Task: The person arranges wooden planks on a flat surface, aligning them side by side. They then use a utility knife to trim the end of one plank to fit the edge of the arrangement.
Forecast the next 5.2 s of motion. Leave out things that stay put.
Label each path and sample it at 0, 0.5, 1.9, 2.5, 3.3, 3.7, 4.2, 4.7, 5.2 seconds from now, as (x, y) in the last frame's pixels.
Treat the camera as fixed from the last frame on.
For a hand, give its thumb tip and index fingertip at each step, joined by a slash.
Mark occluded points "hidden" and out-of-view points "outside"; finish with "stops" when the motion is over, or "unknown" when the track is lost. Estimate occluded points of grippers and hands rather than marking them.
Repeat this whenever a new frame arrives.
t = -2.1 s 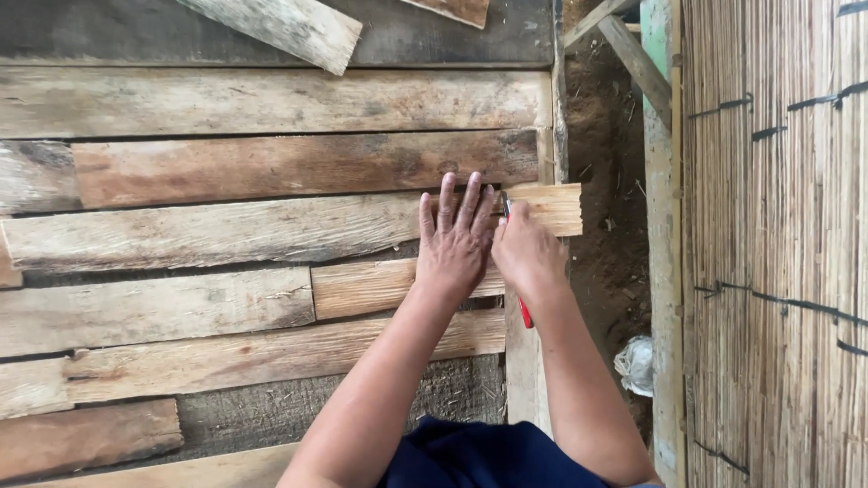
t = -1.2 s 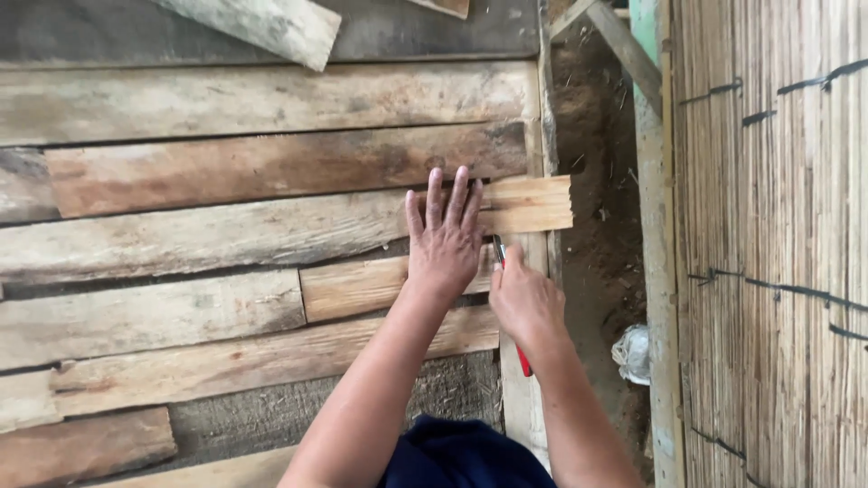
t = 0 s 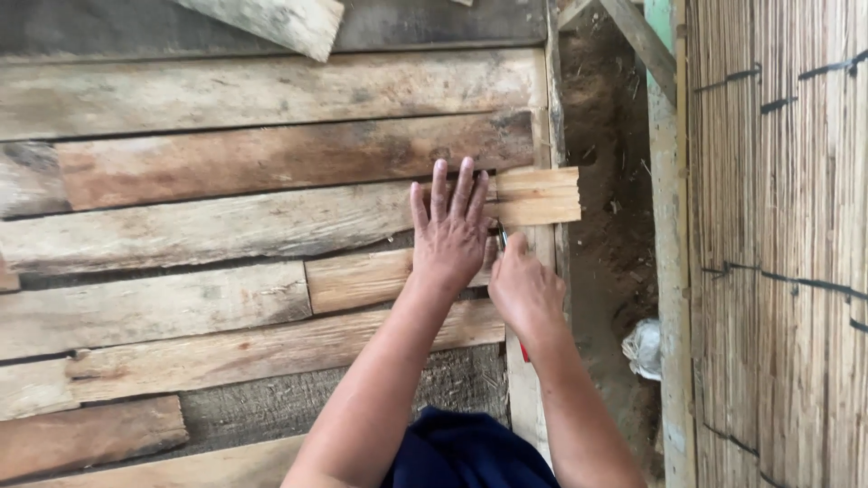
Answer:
red utility knife: (514, 296) (600, 195) (554, 204) (512, 173) (510, 203) (512, 237) (511, 190) (515, 187) (514, 237)
short light orange wood strip: (518, 198) (517, 197) (476, 209) stops
left hand: (488, 222)/(485, 177) (489, 221)/(486, 176) (489, 191)/(486, 140) (481, 157)/(469, 113) (487, 166)/(479, 116) stops
right hand: (501, 256)/(508, 257) (582, 179)/(595, 181) (544, 192)/(547, 183) (495, 159)/(506, 163) (495, 166)/(507, 170) (498, 205)/(508, 205) (496, 160)/(506, 163) (493, 154)/(508, 154) (498, 200)/(511, 204)

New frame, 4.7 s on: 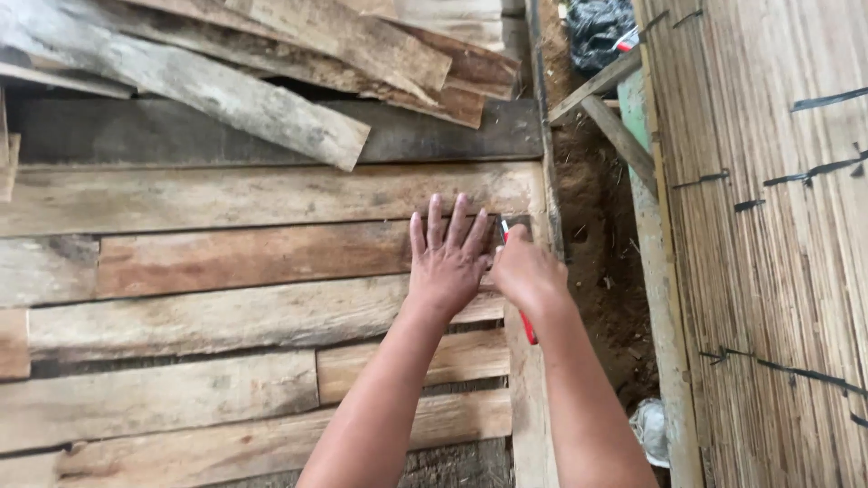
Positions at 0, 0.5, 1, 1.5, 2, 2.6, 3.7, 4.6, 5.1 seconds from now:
red utility knife: (518, 281) (519, 331) (513, 282) (518, 283) (518, 283) (521, 314) (536, 250) (510, 248) (550, 270)
right hand: (498, 250)/(510, 249) (504, 297)/(515, 297) (500, 253)/(507, 251) (500, 251)/(511, 251) (500, 252)/(508, 252) (505, 282)/(509, 276) (496, 253)/(540, 251) (503, 260)/(520, 240) (527, 255)/(538, 251)

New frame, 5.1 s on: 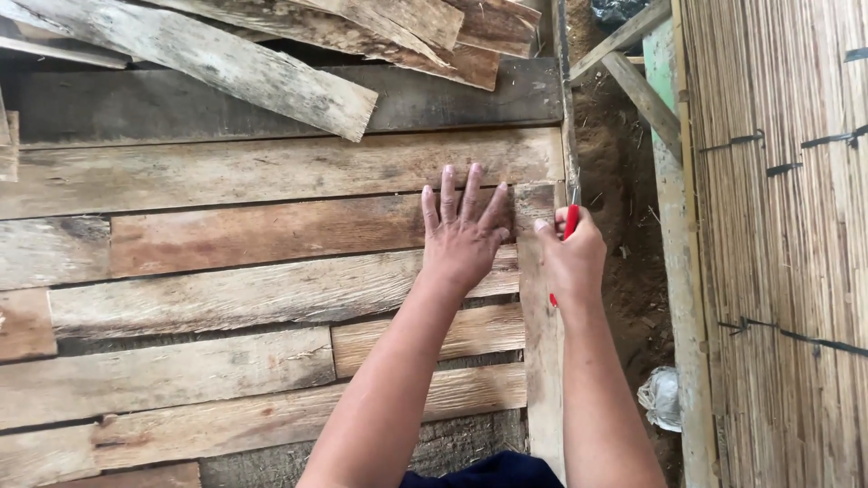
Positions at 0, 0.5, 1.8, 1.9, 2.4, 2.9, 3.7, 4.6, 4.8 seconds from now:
red utility knife: (567, 241) (534, 297) (528, 307) (529, 305) (534, 308) (540, 316) (573, 265) (531, 296) (534, 304)
right hand: (543, 226)/(554, 222) (516, 263)/(528, 269) (523, 262)/(522, 266) (516, 262)/(522, 268) (517, 271)/(521, 273) (521, 277)/(527, 278) (551, 232)/(582, 230) (519, 264)/(519, 264) (520, 265)/(524, 265)

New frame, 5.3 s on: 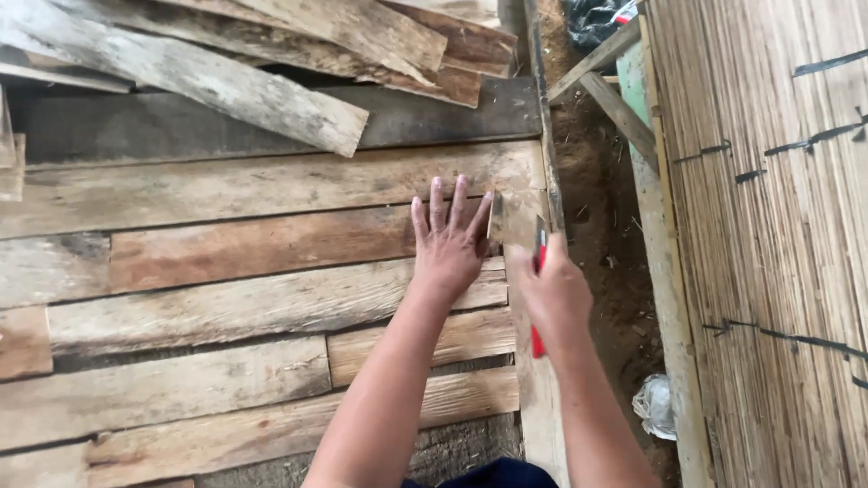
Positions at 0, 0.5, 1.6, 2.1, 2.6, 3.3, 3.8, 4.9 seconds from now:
red utility knife: (540, 282) (581, 259) (521, 261) (525, 288) (514, 293) (507, 293) (506, 294) outside
short light orange wood strip: (484, 286) (484, 286) (484, 286) (484, 286) (470, 283) (467, 279) stops
left hand: (489, 243)/(491, 196) (494, 240)/(489, 196) (492, 241)/(489, 198) (487, 230)/(487, 189) (432, 310)/(417, 270) (440, 307)/(429, 278) (438, 302)/(432, 276) outside
right hand: (517, 255)/(536, 260) (571, 221)/(591, 224) (497, 228)/(508, 228) (506, 296)/(515, 276) (492, 309)/(495, 265) (486, 304)/(484, 263) (488, 297)/(485, 263) outside

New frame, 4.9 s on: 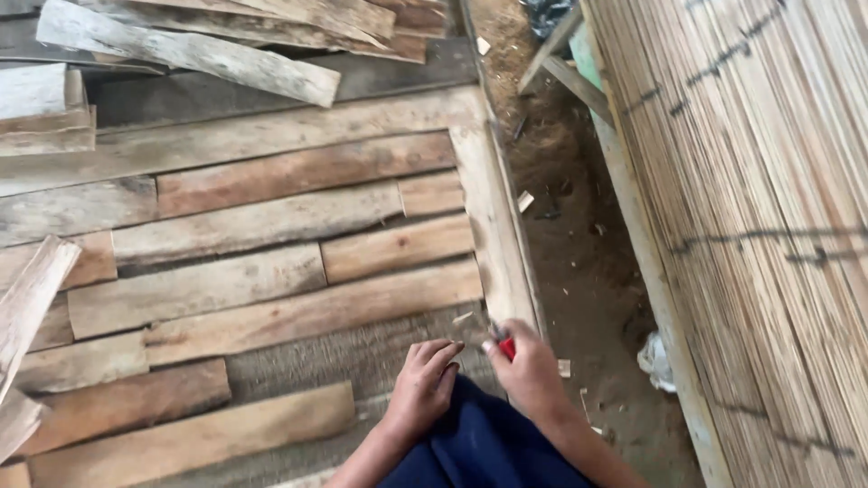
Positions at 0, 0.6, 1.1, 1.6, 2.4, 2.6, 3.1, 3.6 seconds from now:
red utility knife: (507, 348) (610, 485) (606, 453) (585, 409) (482, 339) (515, 325) (452, 227) (416, 200)
left hand: (454, 365)/(460, 345) outside/(538, 473) outside (508, 484)/(523, 455) (418, 435)/(425, 408) (387, 400)/(393, 372) (332, 261)/(316, 226) (351, 179)/(338, 142)
right hand: (488, 342)/(500, 341) outside/(609, 476) (603, 455)/(607, 455) (570, 412)/(581, 401) (479, 341)/(486, 341) (512, 331)/(517, 315) (439, 233)/(447, 216) (413, 207)/(408, 185)

